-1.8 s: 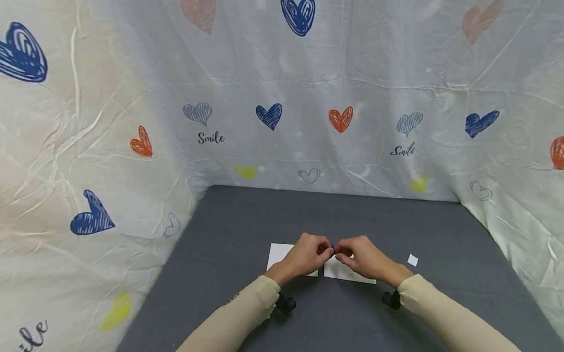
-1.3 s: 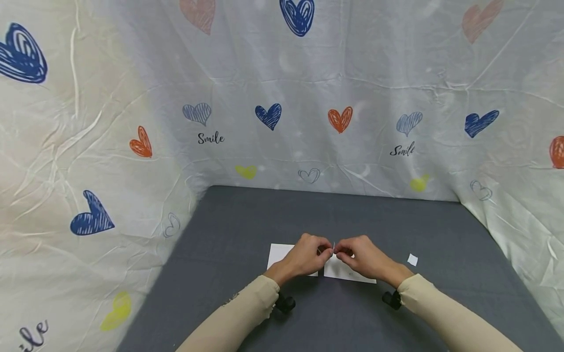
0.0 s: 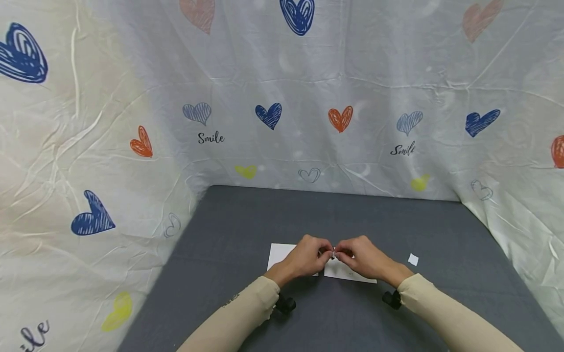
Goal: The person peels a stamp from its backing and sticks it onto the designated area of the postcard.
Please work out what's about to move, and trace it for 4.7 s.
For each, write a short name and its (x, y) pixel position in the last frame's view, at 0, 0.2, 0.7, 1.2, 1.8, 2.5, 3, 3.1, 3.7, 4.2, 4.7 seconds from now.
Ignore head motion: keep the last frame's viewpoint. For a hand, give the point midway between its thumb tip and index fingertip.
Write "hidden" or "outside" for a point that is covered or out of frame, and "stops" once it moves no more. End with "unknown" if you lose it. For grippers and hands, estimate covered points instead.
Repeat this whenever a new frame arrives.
small white stamp backing paper: (335, 251) (336, 251) (341, 249) (360, 243) (386, 247) (394, 252) stops
right hand: (316, 254) (317, 253) (327, 250) (348, 245) (375, 247) (385, 252) (371, 245) (368, 243) (346, 244) (332, 250) (325, 253)

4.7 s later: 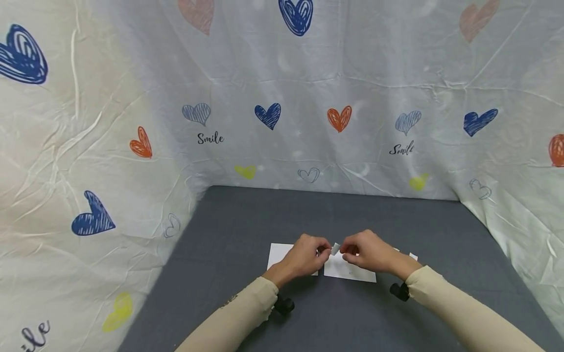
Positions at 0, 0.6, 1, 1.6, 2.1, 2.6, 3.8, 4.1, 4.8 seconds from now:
blue postage stamp: (336, 248) (337, 255) (339, 256) (344, 248) (354, 246) (365, 250) (367, 256) stops
left hand: (313, 249) (317, 255) (317, 249) (322, 245) (331, 240) (340, 242) (342, 248) stops
right hand: (324, 253) (320, 257) (323, 254) (330, 245) (339, 241) (350, 243) (354, 251) stops

